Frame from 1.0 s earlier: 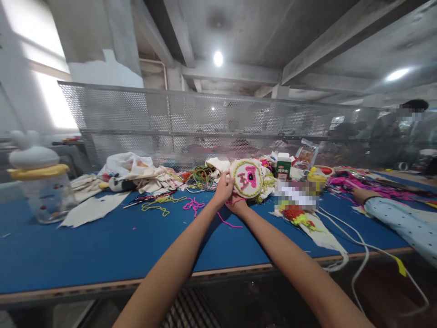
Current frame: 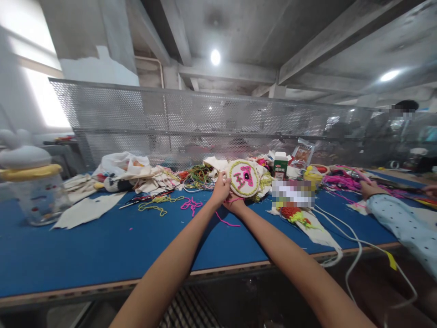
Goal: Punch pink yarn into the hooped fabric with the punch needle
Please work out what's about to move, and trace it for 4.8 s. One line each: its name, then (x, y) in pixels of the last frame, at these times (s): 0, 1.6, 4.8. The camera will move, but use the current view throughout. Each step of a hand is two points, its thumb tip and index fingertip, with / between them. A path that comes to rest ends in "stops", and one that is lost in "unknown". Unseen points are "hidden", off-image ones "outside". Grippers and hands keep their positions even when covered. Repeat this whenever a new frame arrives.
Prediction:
embroidery hoop with stitched fabric: (243, 179) (222, 228) (220, 208)
pink punch needle: hidden (246, 181) (215, 209)
left hand: (232, 176)/(231, 173) (210, 206)/(207, 210) (207, 208)/(212, 204)
right hand: (220, 194)/(216, 186) (232, 179)/(231, 180) (209, 208)/(212, 214)

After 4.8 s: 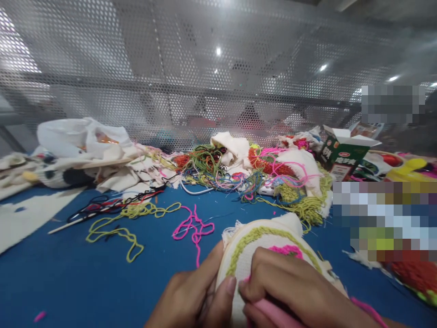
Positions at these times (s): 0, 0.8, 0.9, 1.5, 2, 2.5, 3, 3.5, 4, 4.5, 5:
embroidery hoop with stitched fabric: (273, 278) (266, 296) (263, 303) (236, 321) outside outside outside outside outside outside (231, 303)
pink punch needle: (273, 313) outside outside (268, 298) (281, 308) (295, 289) (294, 289) outside (294, 289) outside outside
left hand: (239, 281)/(243, 246) (248, 275)/(254, 253) (245, 271)/(254, 250) (215, 253)/(233, 251) (212, 259)/(223, 263) (212, 258)/(227, 261) (213, 256)/(227, 260) (211, 251)/(227, 254) (214, 253)/(229, 254) (210, 250)/(224, 257) (211, 252)/(229, 249)
right hand: (253, 309)/outside outside outside (203, 298)/(220, 308) (208, 307)/(232, 301) (235, 286)/(251, 293) (237, 288)/(259, 296) (194, 327)/outside (232, 289)/(255, 300) (203, 313)/(220, 326) outside

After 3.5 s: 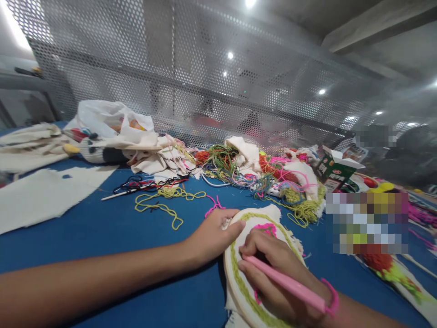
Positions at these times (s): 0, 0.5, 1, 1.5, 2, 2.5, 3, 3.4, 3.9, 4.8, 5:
embroidery hoop with stitched fabric: (266, 269) (268, 272) (265, 271) (266, 256) (266, 256) (268, 273) (268, 273) (265, 274) stops
pink punch needle: (283, 281) (312, 243) (303, 283) (278, 273) (295, 255) (302, 238) (303, 245) (272, 262) (298, 235) (286, 239) (282, 239)
right hand: (244, 267)/(251, 270) (270, 245)/(285, 252) (250, 259)/(261, 268) (247, 267)/(255, 268) (250, 247)/(260, 255) (262, 237)/(277, 251) (260, 241)/(273, 255) (238, 256)/(254, 271) (256, 228)/(272, 252) (247, 237)/(262, 260) (246, 241)/(256, 261)

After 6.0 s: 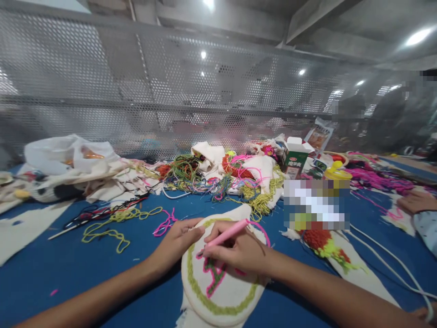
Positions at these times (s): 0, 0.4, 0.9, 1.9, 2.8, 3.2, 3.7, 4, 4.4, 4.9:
pink punch needle: (226, 235) (226, 233) (216, 232) (216, 220) (223, 232) (212, 243) (231, 222) (233, 220) (237, 225) (222, 238)
left hand: (209, 228)/(219, 228) (212, 228)/(221, 226) (212, 224)/(214, 231) (209, 228)/(216, 232) (207, 232)/(213, 236) (207, 233)/(216, 233) (208, 231)/(217, 230) (208, 232)/(217, 231) (207, 232)/(217, 228) (207, 231)/(216, 234)
right hand: (202, 251)/(210, 249) (204, 252)/(209, 248) (198, 253)/(205, 251) (198, 246)/(208, 242) (198, 247)/(206, 251) (191, 265)/(204, 265) (206, 230)/(219, 240) (207, 228)/(221, 239) (208, 231)/(224, 242) (195, 253)/(208, 259)

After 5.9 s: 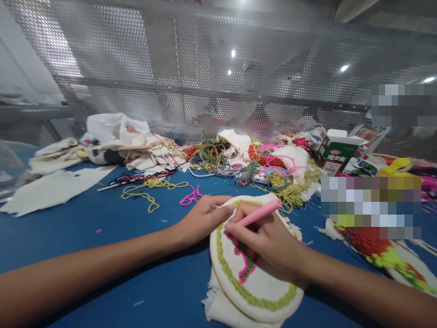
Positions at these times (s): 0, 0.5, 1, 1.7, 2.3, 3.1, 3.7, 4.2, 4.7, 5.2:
pink punch needle: (256, 215) (275, 199) (265, 208) (258, 215) (272, 200) (279, 200) (286, 205) (287, 203) (276, 212) (314, 171)
left hand: (240, 208)/(245, 216) (240, 210)/(247, 211) (240, 209)/(246, 216) (239, 210)/(247, 214) (239, 210)/(248, 209) (238, 211)/(249, 206) (239, 211)/(249, 208) (239, 212)/(248, 208) (240, 212)/(250, 210) (237, 210)/(241, 220)
right hand: (228, 223)/(240, 233) (247, 201)/(261, 217) (234, 215)/(247, 229) (232, 224)/(244, 235) (242, 205)/(257, 220) (247, 203)/(263, 222) (253, 212)/(267, 221) (255, 211)/(269, 221) (241, 214)/(263, 228) (271, 174)/(283, 187)

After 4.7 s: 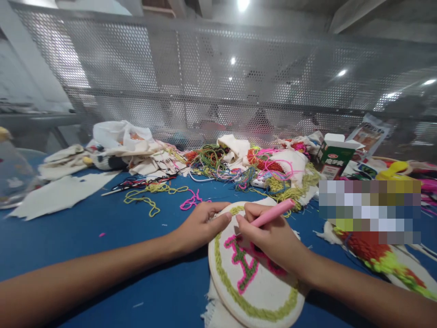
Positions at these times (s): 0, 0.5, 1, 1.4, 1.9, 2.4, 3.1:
pink punch needle: (270, 215) (306, 175) (336, 163) (298, 170) (302, 135) (310, 128) (343, 110)
loose pink yarn strand: (191, 200) (191, 200) (200, 203) (188, 199) (182, 196) (174, 197) (188, 199)
left hand: (237, 215)/(247, 214) (234, 213)/(239, 224) (196, 199)/(197, 195) (186, 175)/(188, 176) (283, 140)/(280, 133) (275, 124)/(272, 127) (207, 99)/(214, 99)
right hand: (237, 217)/(258, 231) (266, 178)/(277, 191) (324, 146)/(317, 150) (294, 167)/(293, 166) (289, 145)/(290, 139) (291, 137)/(299, 129) (304, 119)/(316, 115)

